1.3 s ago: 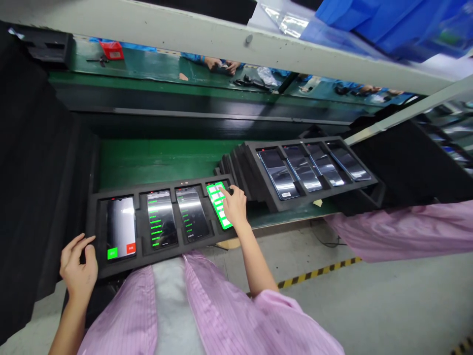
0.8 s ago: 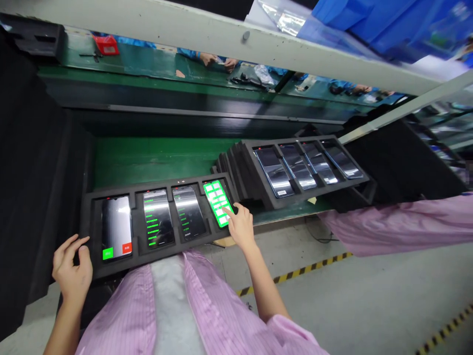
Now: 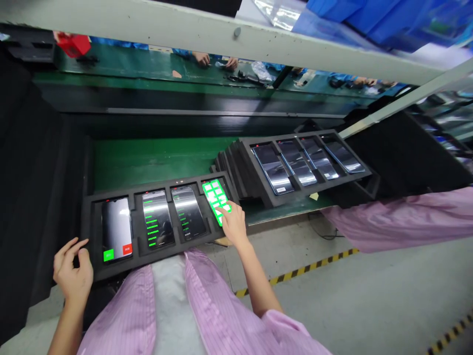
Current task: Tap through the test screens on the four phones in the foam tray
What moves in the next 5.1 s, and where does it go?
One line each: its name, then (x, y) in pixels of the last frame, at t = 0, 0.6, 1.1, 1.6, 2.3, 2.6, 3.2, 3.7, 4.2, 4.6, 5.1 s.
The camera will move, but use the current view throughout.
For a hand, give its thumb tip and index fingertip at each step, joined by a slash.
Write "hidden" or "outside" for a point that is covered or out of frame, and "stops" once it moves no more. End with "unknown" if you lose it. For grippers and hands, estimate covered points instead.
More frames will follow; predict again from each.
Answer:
left hand: (83, 247)/(86, 238) (82, 247)/(87, 239) (83, 247)/(87, 240) (82, 246)/(87, 239) (82, 247)/(87, 239) (82, 247)/(87, 240) (82, 246)/(87, 240) (82, 247)/(88, 241) (90, 252)/(89, 241) (99, 250)/(90, 235) (105, 254)/(95, 233)
right hand: (227, 216)/(216, 208) (226, 195)/(218, 188) (242, 209)/(234, 199) (236, 223)/(226, 220) (233, 221)/(223, 214) (234, 222)/(222, 214) (234, 220)/(224, 211) (231, 215)/(220, 208) (230, 216)/(222, 210) (235, 215)/(226, 208) (170, 242)/(159, 239)

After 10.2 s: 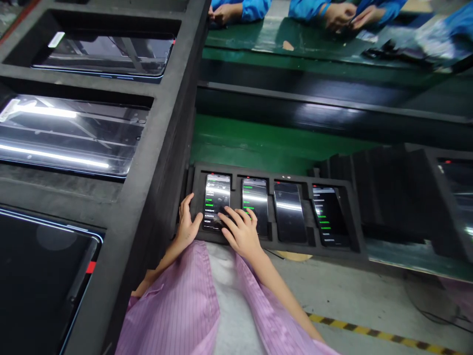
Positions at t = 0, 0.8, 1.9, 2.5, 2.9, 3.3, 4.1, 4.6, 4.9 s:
right hand: (221, 227)/(218, 215) (219, 221)/(214, 211) (223, 213)/(223, 203) (224, 214)/(223, 205) (227, 220)/(220, 213) (230, 222)/(219, 225) (228, 227)/(218, 224) (236, 229)/(224, 225) (253, 230)/(239, 227)

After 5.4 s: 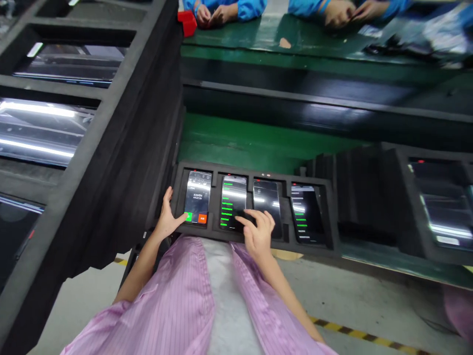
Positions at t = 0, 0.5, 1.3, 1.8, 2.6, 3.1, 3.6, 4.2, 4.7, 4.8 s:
left hand: (185, 212)/(170, 187) (177, 202)/(163, 185) (179, 201)/(161, 184) (179, 201)/(163, 185) (178, 202)/(165, 185) (178, 203)/(166, 186) (181, 197)/(170, 182) (182, 208)/(170, 183) stops
right hand: (248, 226)/(235, 220) (326, 227)/(309, 224) (329, 239)/(306, 233) (333, 243)/(312, 230) (320, 242)/(300, 232) (330, 239)/(309, 226) (256, 224)/(244, 218) (243, 218)/(236, 221) (242, 217)/(236, 210) (242, 217)/(235, 210)

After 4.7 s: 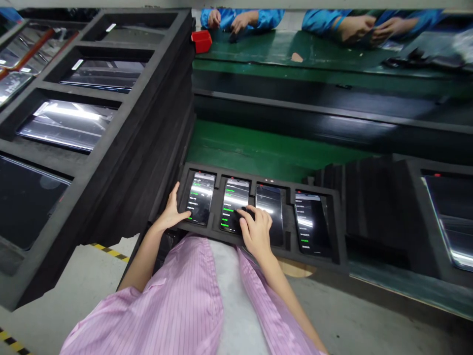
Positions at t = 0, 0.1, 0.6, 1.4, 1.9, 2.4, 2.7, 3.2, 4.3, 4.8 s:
left hand: (187, 210)/(176, 183) (187, 207)/(175, 182) (188, 202)/(177, 181) (190, 199)/(177, 180) (188, 198)/(177, 181) (187, 196)/(176, 180) (187, 195)/(176, 180) (182, 191)/(178, 178) (217, 166)/(217, 166) (218, 167)/(215, 169)
right hand: (243, 220)/(237, 212) (243, 220)/(237, 213) (244, 219)/(238, 212) (243, 218)/(238, 210) (253, 223)/(245, 214) (338, 246)/(320, 232) (327, 241)/(313, 227) (323, 235)/(314, 223) (326, 236)/(312, 224) (331, 239)/(307, 236)

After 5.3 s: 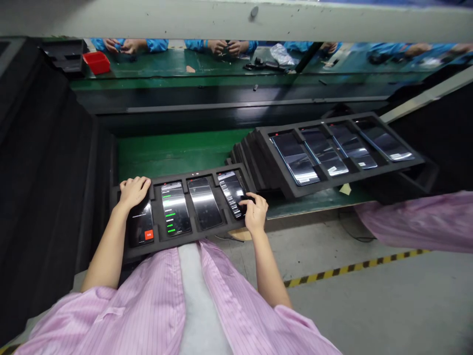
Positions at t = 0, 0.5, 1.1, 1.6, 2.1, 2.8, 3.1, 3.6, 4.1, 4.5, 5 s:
left hand: (149, 181)/(149, 185) (148, 181)/(150, 184) (148, 182)/(149, 184) (126, 200)/(118, 186) unknown
right hand: (250, 202)/(239, 204) (251, 202)/(240, 206) (247, 202)/(236, 201) (257, 205)/(255, 196) (250, 209)/(257, 196) (252, 207)/(256, 195) (251, 208)/(256, 196) (248, 206)/(256, 196) (250, 207)/(258, 198) (250, 205)/(256, 197) (238, 204)/(248, 192)

